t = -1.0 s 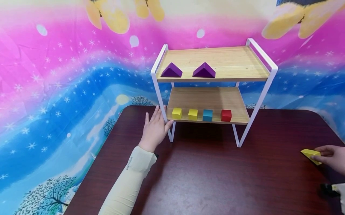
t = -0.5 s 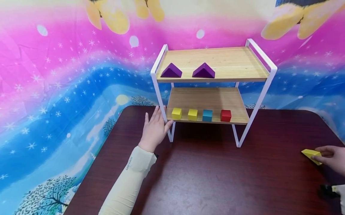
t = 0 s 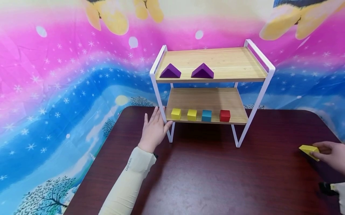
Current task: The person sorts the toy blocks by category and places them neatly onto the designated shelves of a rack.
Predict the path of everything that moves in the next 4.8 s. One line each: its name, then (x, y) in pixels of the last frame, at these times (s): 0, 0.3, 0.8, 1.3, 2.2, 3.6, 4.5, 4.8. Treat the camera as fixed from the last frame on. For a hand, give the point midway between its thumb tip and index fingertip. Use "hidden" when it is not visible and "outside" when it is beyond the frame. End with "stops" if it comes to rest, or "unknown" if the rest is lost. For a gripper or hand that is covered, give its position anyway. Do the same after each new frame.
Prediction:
yellow triangular block: (310, 152) (310, 150) (307, 148) (306, 147) (301, 141) (295, 135) (288, 126) (286, 125)
right hand: (318, 150) (316, 148) (314, 147) (310, 144) (311, 141) (302, 134) (294, 126) (293, 124)

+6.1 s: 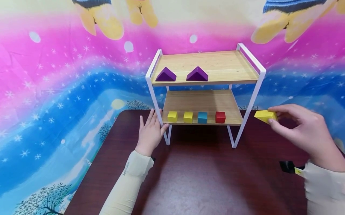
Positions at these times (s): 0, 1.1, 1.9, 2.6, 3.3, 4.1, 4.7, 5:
yellow triangular block: (266, 116) (260, 109) (249, 96) (241, 83) (234, 73) (231, 71) (229, 73) (227, 73)
right hand: (272, 117) (267, 110) (257, 99) (248, 84) (240, 72) (234, 69) (231, 70) (229, 71)

